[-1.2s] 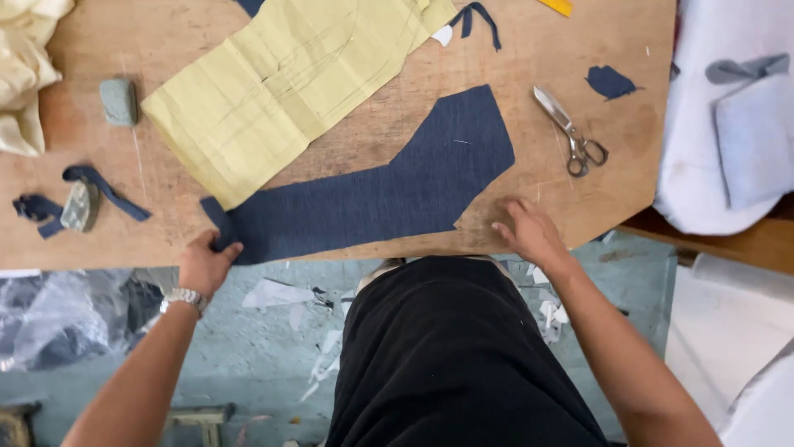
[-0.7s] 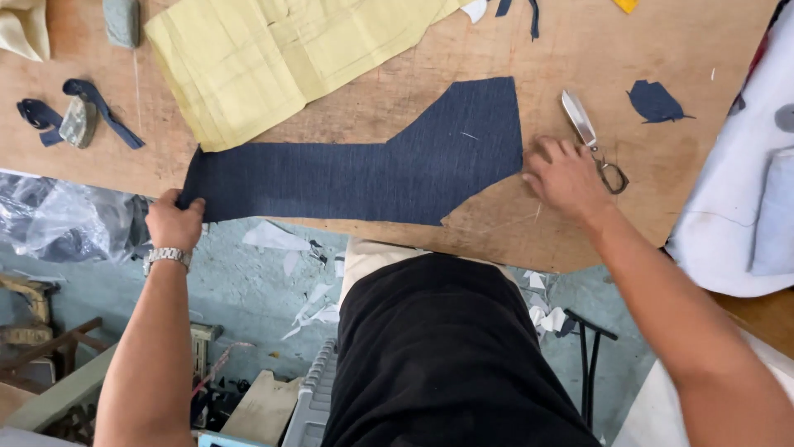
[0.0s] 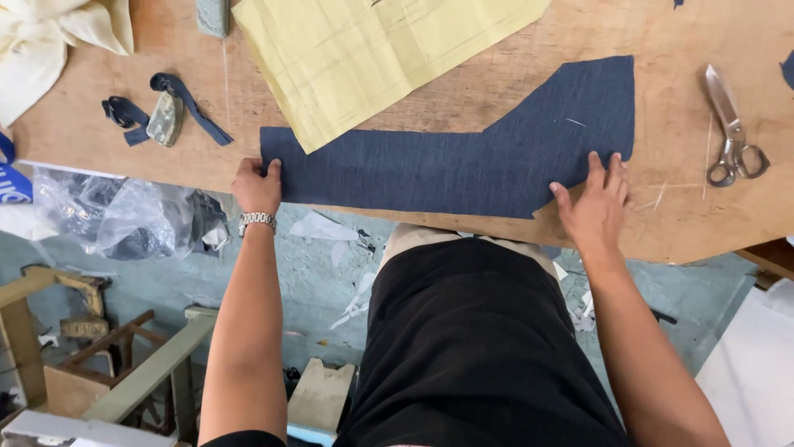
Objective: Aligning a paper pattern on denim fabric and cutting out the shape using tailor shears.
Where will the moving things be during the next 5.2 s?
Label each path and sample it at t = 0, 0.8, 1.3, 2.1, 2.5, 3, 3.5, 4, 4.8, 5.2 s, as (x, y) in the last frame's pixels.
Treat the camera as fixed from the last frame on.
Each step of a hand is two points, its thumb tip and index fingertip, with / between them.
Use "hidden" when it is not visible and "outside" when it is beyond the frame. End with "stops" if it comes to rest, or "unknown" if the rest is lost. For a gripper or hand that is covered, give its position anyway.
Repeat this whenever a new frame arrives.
long cut denim panel: (465, 170) (475, 173) (512, 157) (512, 157) (485, 173) (490, 169) (636, 141) (566, 157) (608, 149) (511, 142)
leaf-shaped denim scrap: (788, 70) (788, 70) (788, 70) (788, 70) (788, 70) (788, 70) (788, 70) (788, 70) (786, 73) (688, 143)
left hand: (277, 161)/(264, 163) (260, 164)/(252, 164) (482, 215)/(477, 170) (440, 198)/(431, 156) (323, 174)/(288, 156) (310, 164)/(282, 158) (494, 181)/(482, 179) (447, 179)/(429, 170) (543, 169)/(529, 163) (455, 155)/(444, 160)
right hand: (553, 186)/(594, 153) (551, 185)/(585, 153) (692, 154)/(722, 118) (580, 183)/(612, 144) (570, 191)/(607, 159) (574, 201)/(601, 175) (636, 165)/(635, 148) (588, 164)/(596, 167) (769, 103)/outside (711, 158)/(699, 159)

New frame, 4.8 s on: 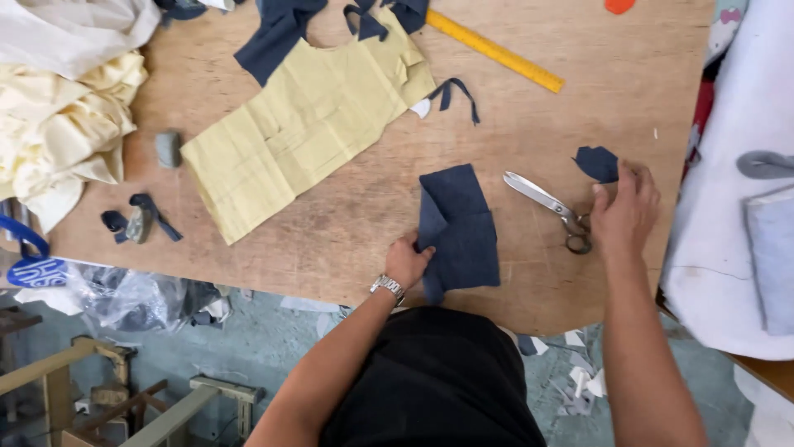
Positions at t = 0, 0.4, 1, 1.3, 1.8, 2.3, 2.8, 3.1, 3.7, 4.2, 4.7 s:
long cut denim panel: (459, 232) (379, 230) (292, 221) (232, 220) (241, 193) (287, 169) (357, 224) (417, 235) (430, 218) (430, 218) (426, 207)
yellow paper pattern: (304, 124) (304, 124) (304, 124) (291, 131) (331, 165) (271, 133) (269, 124) (322, 152) (139, 101) (156, 103) (156, 103)
leaf-shaped denim scrap: (597, 163) (541, 222) (511, 291) stops
broad denim offcut: hidden hidden hidden hidden hidden hidden hidden hidden (290, 8) (328, 184) (251, 157)
left hand: (434, 248)/(424, 243) (358, 239)/(348, 243) (290, 242)/(287, 235) (242, 223)/(254, 214) (234, 197)/(228, 196) (296, 173)/(299, 156) (306, 195)/(308, 188) (284, 156)/(253, 131) (176, 73)/(146, 36) (319, 158)/(333, 160) (238, 177)/(249, 176)
right hand: (599, 187)/(621, 159) (565, 235)/(557, 236) (407, 165)/(415, 153) (342, 179)/(352, 150) (482, 176)/(498, 170) (375, 148)/(376, 151) (386, 213)/(385, 208) (409, 225)/(413, 227) (284, 48)/(286, 48) (364, 149)/(370, 137) (396, 229)/(421, 200)

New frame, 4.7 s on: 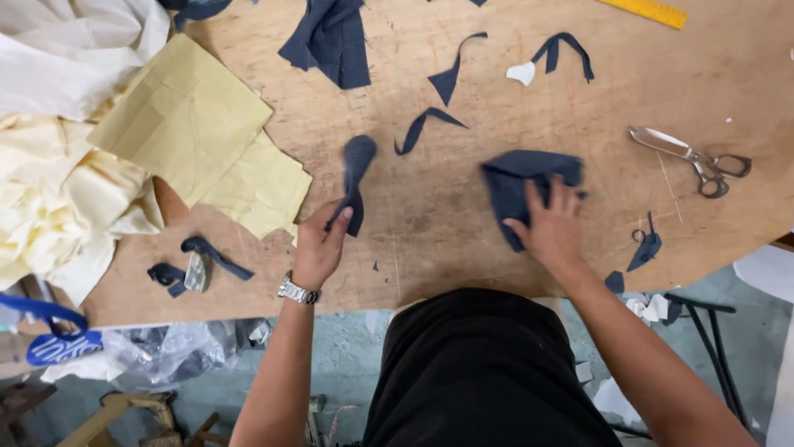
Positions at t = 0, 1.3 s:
long cut denim panel: (527, 189) (471, 229)
leaf-shaped denim scrap: (645, 250) (613, 277)
triangular denim scrap with tail: (444, 82) (495, 32)
broad denim offcut: (355, 180) (404, 38)
left hand: (346, 207)/(356, 202) outside
right hand: (508, 221)/(529, 184) (615, 281)/(613, 275)

